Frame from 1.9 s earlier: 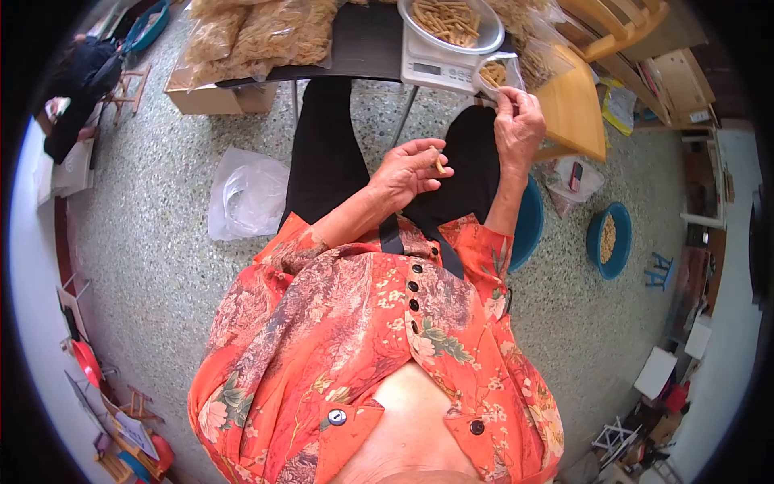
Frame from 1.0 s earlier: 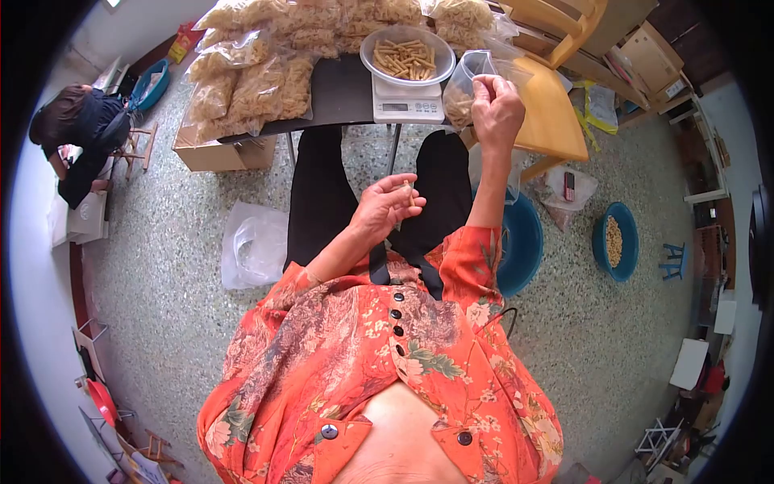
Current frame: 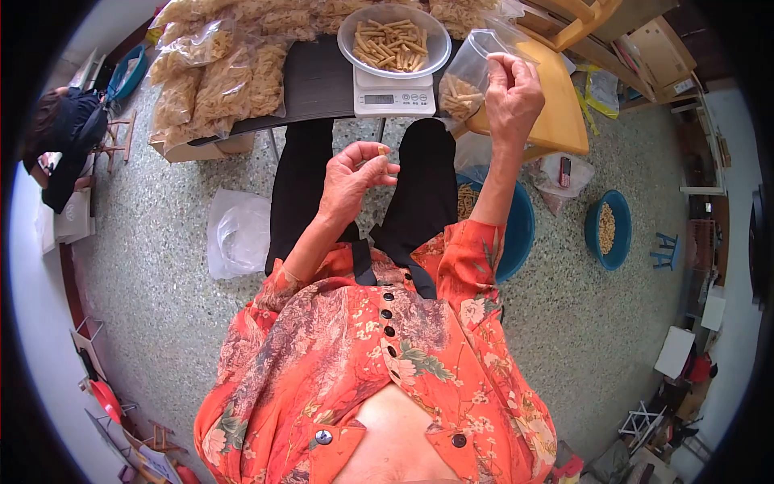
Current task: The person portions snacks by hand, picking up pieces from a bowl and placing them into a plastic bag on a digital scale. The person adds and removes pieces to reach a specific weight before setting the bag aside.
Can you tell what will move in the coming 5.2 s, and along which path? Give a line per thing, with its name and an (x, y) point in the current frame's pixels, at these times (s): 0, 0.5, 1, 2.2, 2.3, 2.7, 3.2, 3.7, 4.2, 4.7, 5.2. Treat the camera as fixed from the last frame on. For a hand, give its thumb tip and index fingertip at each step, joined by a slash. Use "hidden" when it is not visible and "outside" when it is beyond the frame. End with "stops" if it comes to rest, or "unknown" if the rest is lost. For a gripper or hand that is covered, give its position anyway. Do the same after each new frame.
tan snack stick: (383, 151) (377, 142) (377, 112) (367, 113) (366, 114) (382, 76) (472, 63) hidden hidden hidden hidden
tan snack stick: hidden hidden hidden hidden hidden hidden hidden hidden hidden (420, 24) (473, 53)
left hand: (385, 159)/(387, 153) (375, 146)/(379, 142) (374, 120)/(379, 113) (363, 115)/(368, 109) (361, 116)/(367, 110) (362, 71)/(373, 65) (464, 54)/(463, 47) (401, 33)/(404, 30) (408, 53)/(410, 51) (415, 19)/(419, 22) (470, 48)/(468, 45)
right hand: (492, 59)/(495, 58) (494, 57)/(495, 53) (490, 70)/(490, 67) (482, 66)/(485, 63) (479, 67)/(482, 64) (469, 93)/(472, 87) (463, 91)/(466, 85) (468, 91)/(473, 87) (470, 94)/(475, 88) (465, 91)/(469, 85) (465, 90)/(468, 85)

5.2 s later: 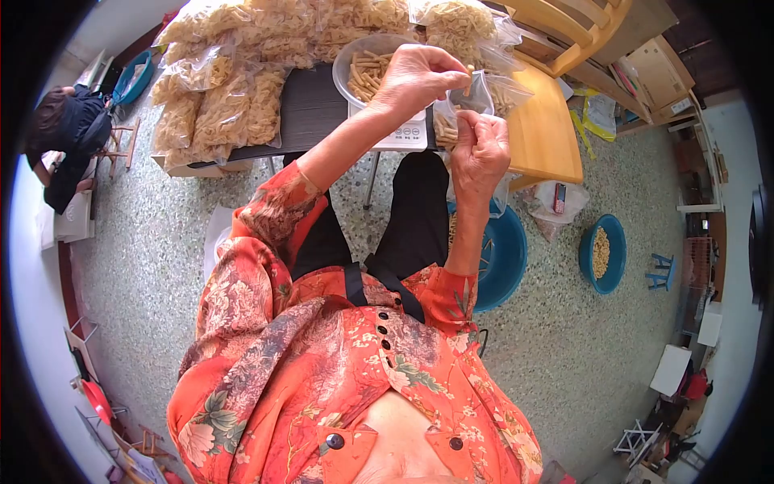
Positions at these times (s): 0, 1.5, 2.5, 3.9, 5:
left hand: (466, 76)/(464, 73) (431, 67)/(433, 70) (380, 75)/(381, 74) (461, 96)/(453, 91) (389, 53)/(393, 49)

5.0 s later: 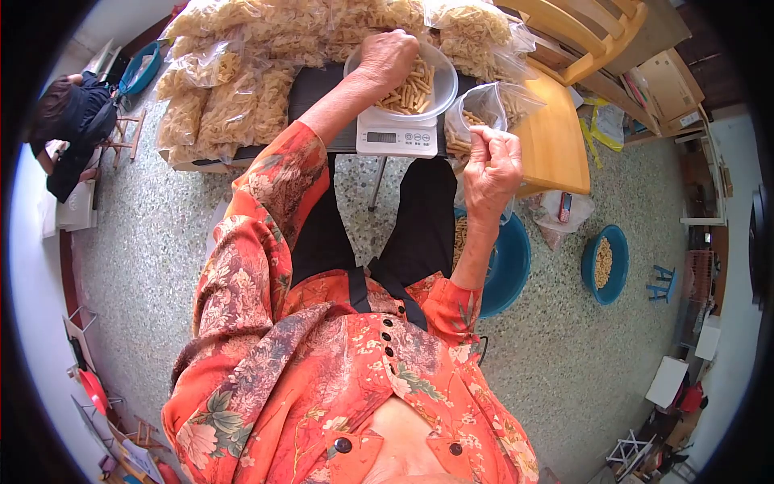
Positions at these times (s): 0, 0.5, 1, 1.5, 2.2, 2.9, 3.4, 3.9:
tan snack stick: hidden hidden (429, 57) (479, 108) hidden hidden hidden hidden
left hand: (400, 55)/(405, 51) (412, 63)/(412, 59) (425, 62)/(424, 63) (480, 100)/(476, 94) (415, 69)/(418, 63) (430, 54)/(427, 58) (481, 87)/(477, 83) (389, 77)/(390, 78)

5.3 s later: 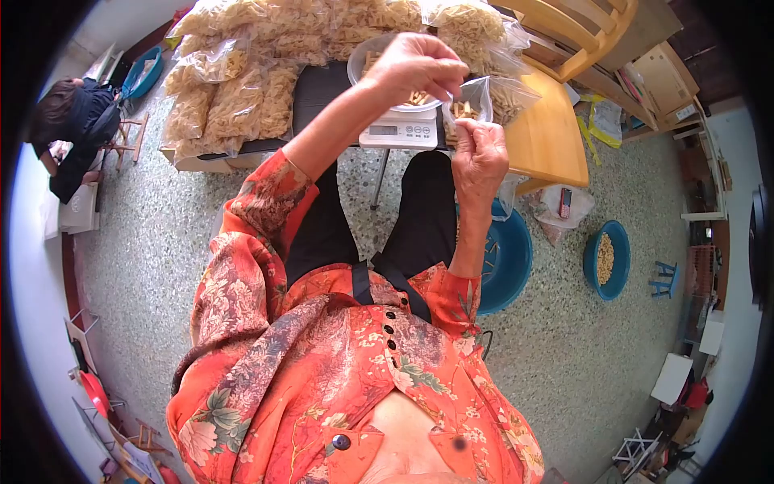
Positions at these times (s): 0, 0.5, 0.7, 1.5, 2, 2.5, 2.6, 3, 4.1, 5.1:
left hand: (465, 68)/(460, 69) (407, 57)/(406, 53) (412, 62)/(407, 56) (444, 74)/(447, 77) (450, 50)/(447, 54) (408, 63)/(408, 61) (410, 62)/(410, 58) (412, 64)/(414, 54) (464, 66)/(459, 72) (404, 63)/(403, 55)

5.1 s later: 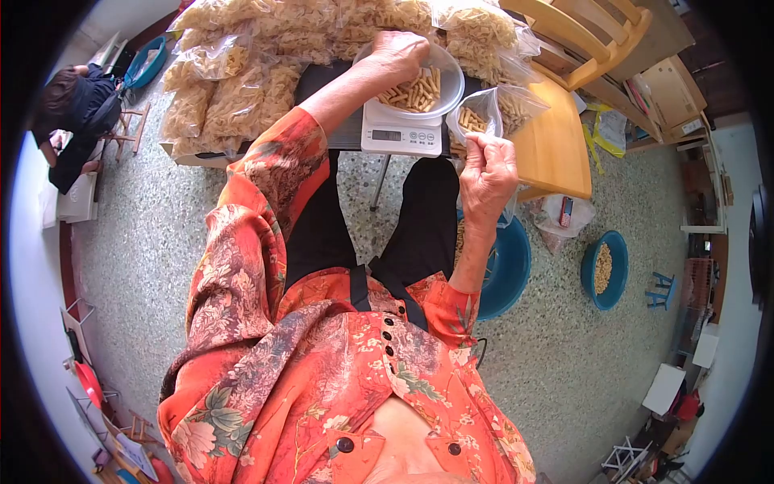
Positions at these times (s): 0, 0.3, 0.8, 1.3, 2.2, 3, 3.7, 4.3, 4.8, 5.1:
tan snack stick: hidden (433, 66) (478, 101) hidden hidden hidden hidden hidden hidden hidden
tan snack stick: hidden hidden hidden hidden (427, 63) (463, 162) hidden hidden hidden hidden
tan snack stick: hidden hidden hidden hidden hidden hidden hidden hidden (431, 88) (459, 104)
left hand: (411, 67)/(411, 59) (431, 66)/(427, 71) (479, 94)/(472, 94) (412, 63)/(413, 60) (408, 70)/(408, 63) (454, 165)/(457, 168) (459, 121)/(453, 115) (401, 94)/(396, 90) (425, 80)/(421, 79) (449, 85)/(451, 86)

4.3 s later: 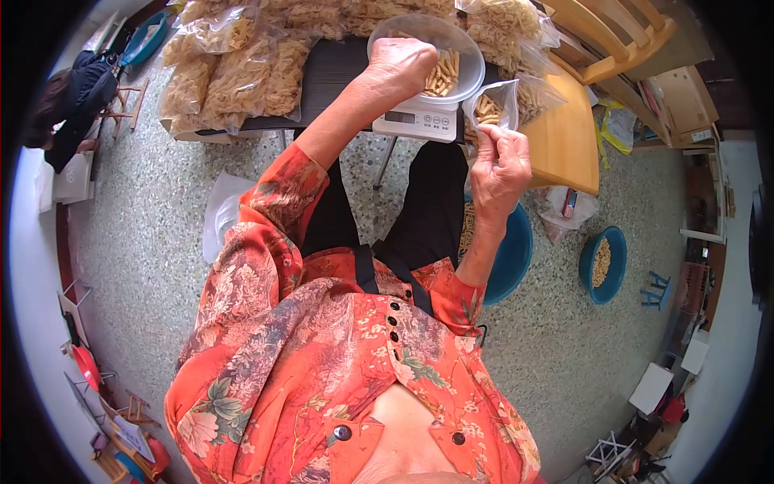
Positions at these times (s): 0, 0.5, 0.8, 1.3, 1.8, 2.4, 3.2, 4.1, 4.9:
tan snack stick: hidden (453, 71) (482, 90) hidden hidden hidden hidden hidden hidden
left hand: (418, 74)/(413, 70) (448, 63)/(443, 61) (473, 71)/(474, 72) (436, 30)/(439, 28) (403, 53)/(404, 50) (446, 71)/(435, 68) (466, 46)/(465, 44) (403, 50)/(406, 49) (491, 83)/(485, 89)

